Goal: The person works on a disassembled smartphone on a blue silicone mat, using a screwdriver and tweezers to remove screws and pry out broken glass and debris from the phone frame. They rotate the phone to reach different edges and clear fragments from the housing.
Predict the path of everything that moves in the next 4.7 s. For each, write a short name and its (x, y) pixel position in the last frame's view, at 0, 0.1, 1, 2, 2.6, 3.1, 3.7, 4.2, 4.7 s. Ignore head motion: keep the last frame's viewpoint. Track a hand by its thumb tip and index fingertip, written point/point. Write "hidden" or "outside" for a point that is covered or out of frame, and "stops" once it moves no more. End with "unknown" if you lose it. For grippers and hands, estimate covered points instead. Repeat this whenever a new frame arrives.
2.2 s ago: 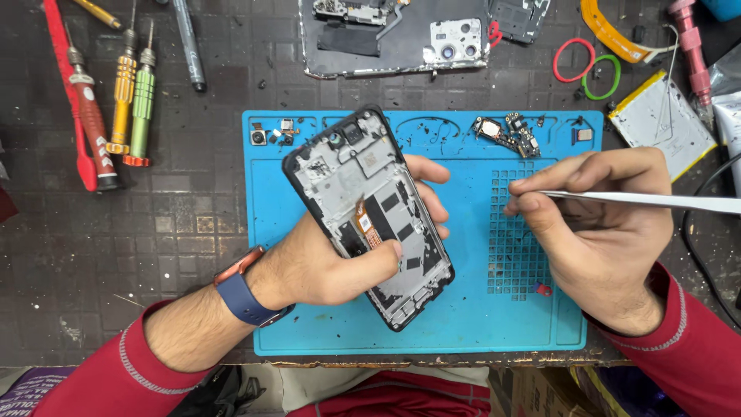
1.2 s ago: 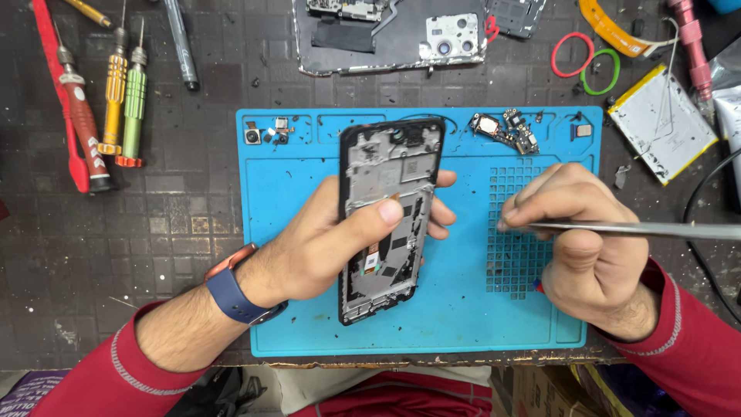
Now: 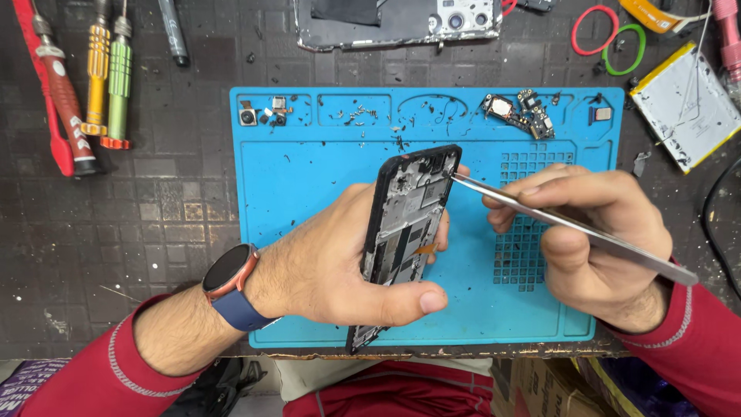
disassembled smartphone frame: (404, 240) (405, 241) (406, 238) (385, 222) (389, 221) (387, 213) (405, 208) (395, 191) (403, 232)
silver metal tweezers: (573, 227) (574, 223) (579, 202) (595, 182) (597, 182) (580, 212) (549, 190) (599, 215) (574, 257)
left hand: (439, 308)/(466, 185) (425, 303)/(452, 194) (441, 305)/(464, 183) (414, 245)/(441, 173) (412, 235)/(447, 165) (399, 184)/(440, 151) (414, 213)/(416, 151) (398, 174)/(426, 128) (394, 230)/(422, 165)
right hand: (554, 244)/(543, 195) (551, 236)/(550, 191) (564, 212)/(551, 180) (589, 182)/(570, 170) (592, 177)/(569, 163) (531, 219)/(545, 196) (504, 213)/(496, 196) (516, 229)/(542, 205) (510, 251)/(561, 238)

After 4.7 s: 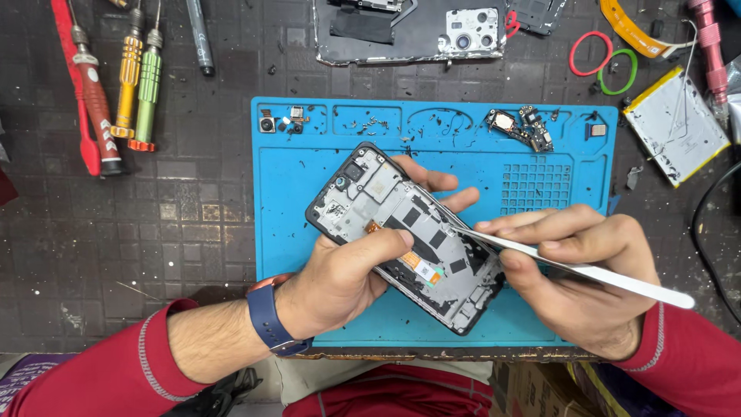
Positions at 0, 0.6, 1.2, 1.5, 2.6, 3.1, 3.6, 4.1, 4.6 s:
disassembled smartphone frame: (408, 237) (407, 242) (407, 242) (406, 243) (400, 245) (391, 231) (385, 222) (384, 218) (394, 220)
silver metal tweezers: (571, 265) (557, 268) (554, 260) (551, 257) (566, 225) (568, 218) (524, 210) (510, 223) (498, 223)
left hand: (399, 236)/(426, 174) (403, 235)/(422, 182) (401, 239)/(419, 183) (398, 239)/(418, 184) (397, 248)/(425, 182) (381, 237)/(416, 169) (379, 228)/(405, 159) (388, 233)/(411, 166) (408, 239)/(409, 163)
right hand: (510, 259)/(559, 246) (500, 257)/(544, 249) (500, 254)/(545, 244) (500, 251)/(545, 241) (514, 229)/(538, 216) (539, 225)/(569, 216) (519, 222)/(532, 206) (507, 220)/(490, 203) (490, 226)/(494, 207)

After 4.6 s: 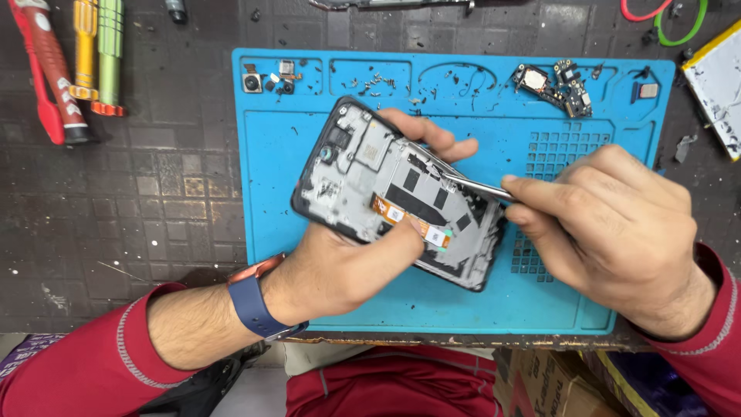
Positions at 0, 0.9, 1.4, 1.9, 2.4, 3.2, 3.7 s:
disassembled smartphone frame: (401, 195) (412, 201) (417, 203) (418, 204) (420, 203) (436, 187) (438, 223)
silver metal tweezers: (515, 198) (519, 186) (523, 194) (521, 199) (522, 194) (548, 177) (522, 193)
left hand: (415, 216)/(418, 131) (439, 243)/(424, 161) (449, 250)/(430, 164) (452, 256)/(433, 167) (450, 252)/(431, 165) (416, 184)/(403, 137) (409, 170)/(365, 183)
right hand: (506, 202)/(512, 181) (517, 189)/(551, 186) (507, 199)/(536, 187) (507, 207)/(524, 177) (516, 192)/(526, 171) (561, 161)/(549, 157) (530, 187)/(520, 174)

